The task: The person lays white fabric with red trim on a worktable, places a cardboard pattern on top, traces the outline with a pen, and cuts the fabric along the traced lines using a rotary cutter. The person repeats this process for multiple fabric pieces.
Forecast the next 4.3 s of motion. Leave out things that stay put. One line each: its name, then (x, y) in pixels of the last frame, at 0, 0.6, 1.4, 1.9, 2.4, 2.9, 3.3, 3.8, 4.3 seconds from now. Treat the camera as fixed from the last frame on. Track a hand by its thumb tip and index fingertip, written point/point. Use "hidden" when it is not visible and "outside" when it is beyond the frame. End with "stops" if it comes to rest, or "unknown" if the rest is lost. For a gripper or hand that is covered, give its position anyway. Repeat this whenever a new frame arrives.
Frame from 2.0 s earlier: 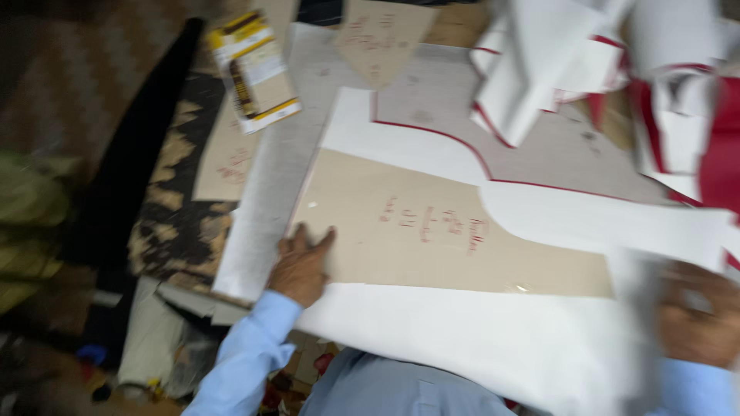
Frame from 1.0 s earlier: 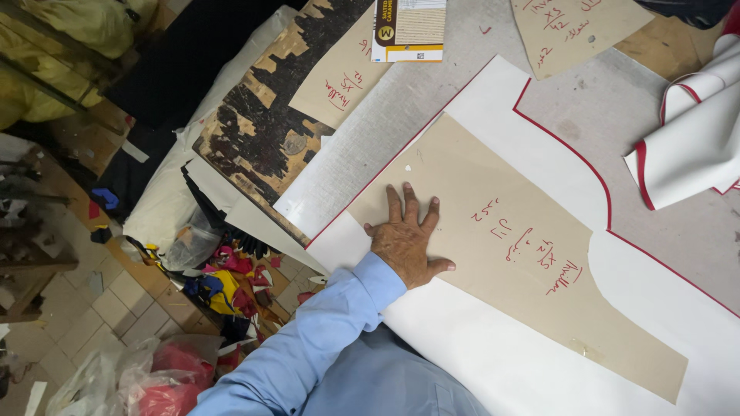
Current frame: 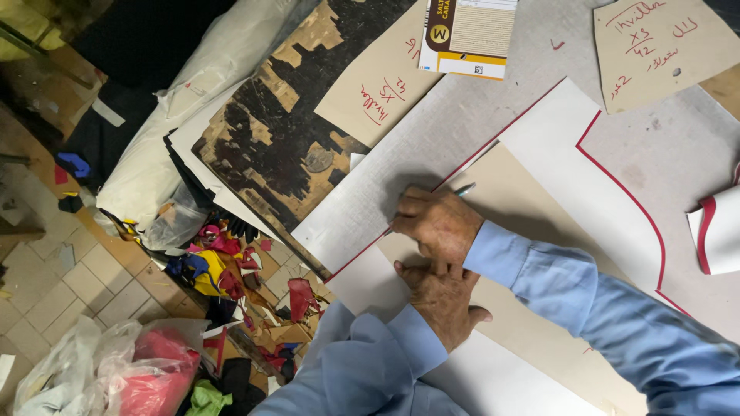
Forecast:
long tan cardboard pattern with curved notch: (541, 237) (541, 237) outside outside (671, 406) (646, 381) (645, 381) (647, 377) (657, 382)
thin metal cutting blade with teal wrap: (434, 207) (572, 106) outside outside outside outside outside outside outside
left hand: (490, 317)/(468, 252) (494, 319)/(479, 245) (467, 320)/(450, 242) (465, 312)/(437, 240) (467, 316)/(438, 241) (468, 318)/(439, 242) (458, 243)/(433, 225) (456, 149)/(437, 214) (452, 154)/(435, 215)
right hand: (418, 244)/(400, 227) (544, 129)/(524, 120) outside outside outside outside outside outside outside

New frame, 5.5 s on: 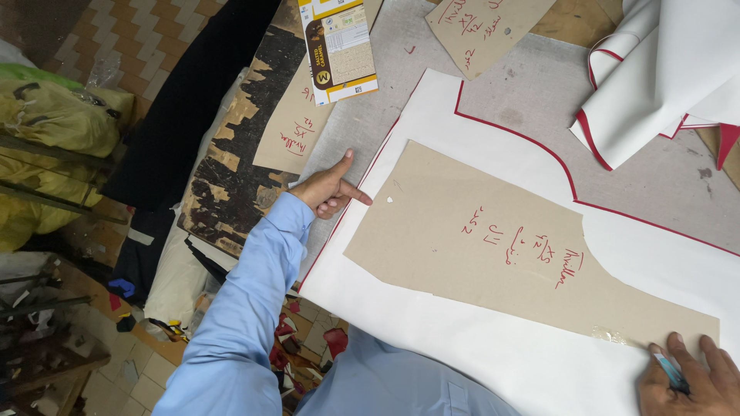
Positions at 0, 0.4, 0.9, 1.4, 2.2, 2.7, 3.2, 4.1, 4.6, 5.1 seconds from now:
long tan cardboard pattern with curved notch: (509, 243) (505, 240) (500, 239) (494, 244) (492, 239) (491, 239) (501, 237) stops
thin metal cutting blade with teal wrap: (669, 371) (669, 372) (660, 366) (653, 361) (658, 358) (659, 356) (640, 274) (429, 141) (494, 175) (640, 228)
left hand: (349, 150)/(368, 205) (353, 156)/(367, 204) (425, 217)/(414, 167) (444, 256)/(434, 169) (451, 263)/(439, 167) (453, 266)/(439, 167) (450, 264)/(419, 159) (452, 256)/(412, 178) (455, 262)/(414, 161) (456, 263)/(414, 160)
right hand: (665, 361)/(682, 353) (657, 362)/(666, 369) (655, 349)/(668, 340) (646, 340)/(666, 331) (648, 338)/(674, 330) (654, 341)/(677, 336) (628, 282)/(636, 267) (406, 139)/(397, 130) (475, 175)/(466, 165) (610, 222)/(597, 208)

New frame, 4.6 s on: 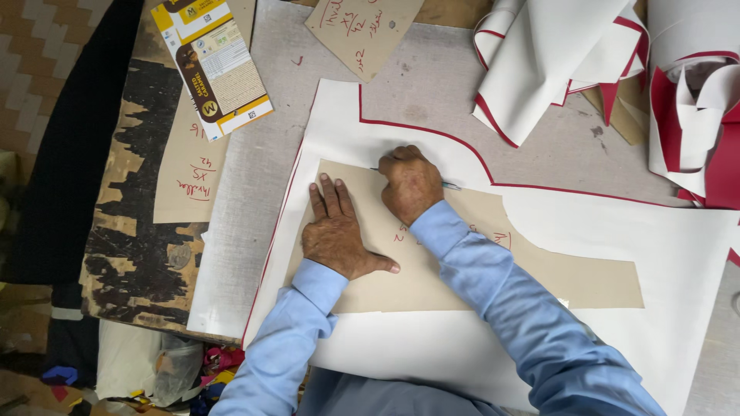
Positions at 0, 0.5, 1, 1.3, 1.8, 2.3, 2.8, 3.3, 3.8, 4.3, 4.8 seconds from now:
thin metal cutting blade with teal wrap: (416, 178) (556, 203) (583, 249) (689, 303) (628, 322) (635, 322) (533, 232) (529, 231) (525, 230) (522, 229) (578, 258)
left hand: (396, 276)/(334, 182) (398, 277)/(334, 181) (395, 278)/(357, 178) (398, 278)/(371, 178) (398, 276)/(376, 181) (489, 298)/(502, 211) (486, 297)/(498, 201) stops
right hand: (399, 181)/(387, 174) (530, 201)/(516, 192) (573, 258)/(575, 245) (641, 299)/(663, 292) (615, 308)/(630, 300) (620, 313)/(637, 302) (530, 235)/(537, 218) (513, 211)/(516, 199) (507, 213)/(510, 204) (528, 242)/(525, 228) (556, 255)/(548, 243)

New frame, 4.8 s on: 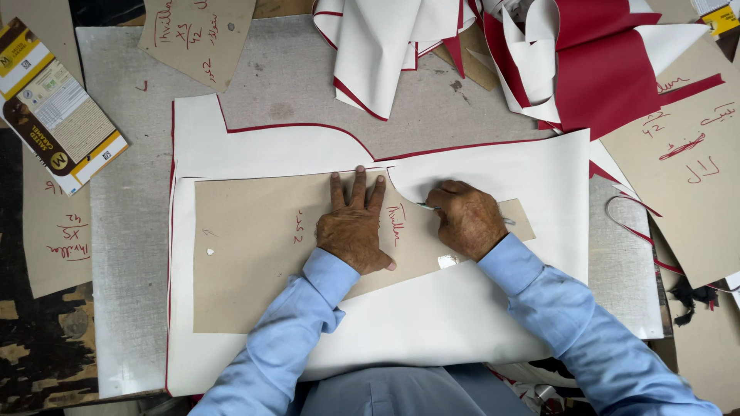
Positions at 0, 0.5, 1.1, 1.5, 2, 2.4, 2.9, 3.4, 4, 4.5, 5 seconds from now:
thin metal cutting blade with teal wrap: (462, 213) (481, 211) (509, 204) (538, 195) (577, 186) (538, 210) (536, 212) (543, 225) (554, 243) (516, 260) (520, 271)
left hand: (391, 273)/(379, 177) (391, 273)/(380, 176) (392, 272)/(380, 175) (395, 273)/(381, 176) (397, 273)/(384, 176) (396, 271)/(383, 175) (395, 270)/(385, 176) (394, 270)/(384, 177) (390, 271)/(380, 177) (331, 268)/(320, 206) (206, 314)/(195, 247)
right hand: (444, 215)/(434, 206) (465, 215)/(447, 207) (492, 210)/(473, 205) (520, 205)/(500, 200) (563, 194)/(539, 190) (540, 220)/(544, 203) (525, 216)/(524, 200) (538, 251)/(535, 234) (530, 251)/(537, 230) (505, 253)/(512, 243) (510, 263)/(517, 255)

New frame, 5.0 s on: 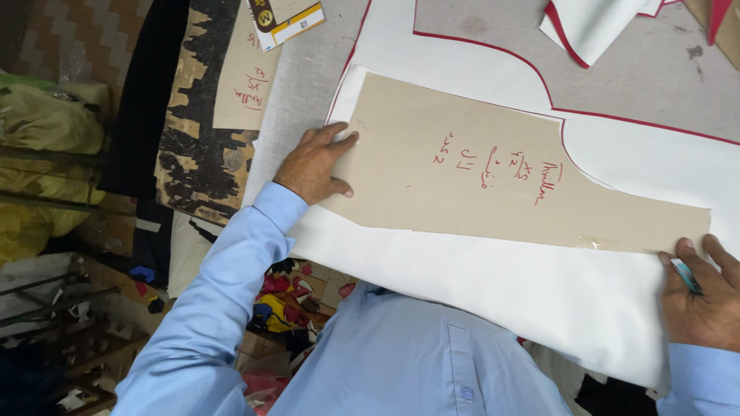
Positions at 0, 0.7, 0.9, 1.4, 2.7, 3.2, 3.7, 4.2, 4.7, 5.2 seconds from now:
thin metal cutting blade with teal wrap: (686, 275) (680, 278) (676, 277) (669, 277) (678, 252) (675, 255) (690, 273) (693, 269) (695, 265) (684, 271)
left hand: (348, 199)/(356, 136) (337, 201)/(350, 138) (335, 201)/(350, 138) (332, 200)/(348, 138) (337, 194)/(349, 133) stops
right hand: (674, 263)/(690, 257) (668, 265)/(676, 257) (667, 265)/(674, 256) (659, 265)/(670, 250) (668, 248)/(674, 220) (665, 245)/(673, 226) (678, 263)/(680, 252) unknown

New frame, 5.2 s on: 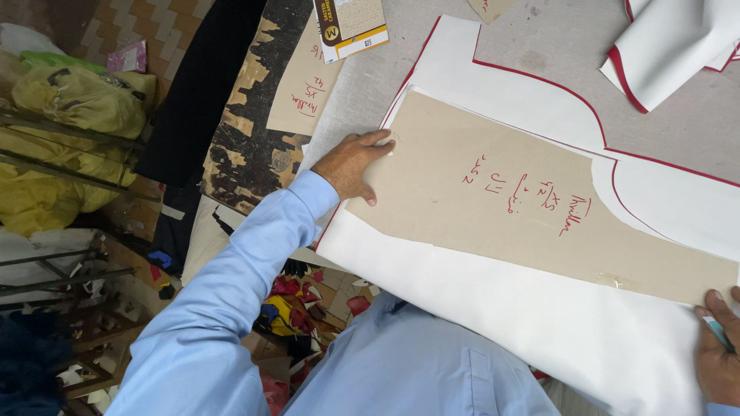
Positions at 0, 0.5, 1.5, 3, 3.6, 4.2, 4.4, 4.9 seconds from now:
thin metal cutting blade with teal wrap: (718, 333) (602, 301) (366, 236) (424, 251) (512, 265) (625, 285) (677, 296) outside
left hand: (368, 206)/(396, 142) (355, 197)/(395, 129) (364, 198)/(397, 133) (359, 181)/(418, 141) (359, 193)/(421, 144) (364, 202)/(415, 151) (362, 206)/(409, 156) (355, 209)/(397, 156)

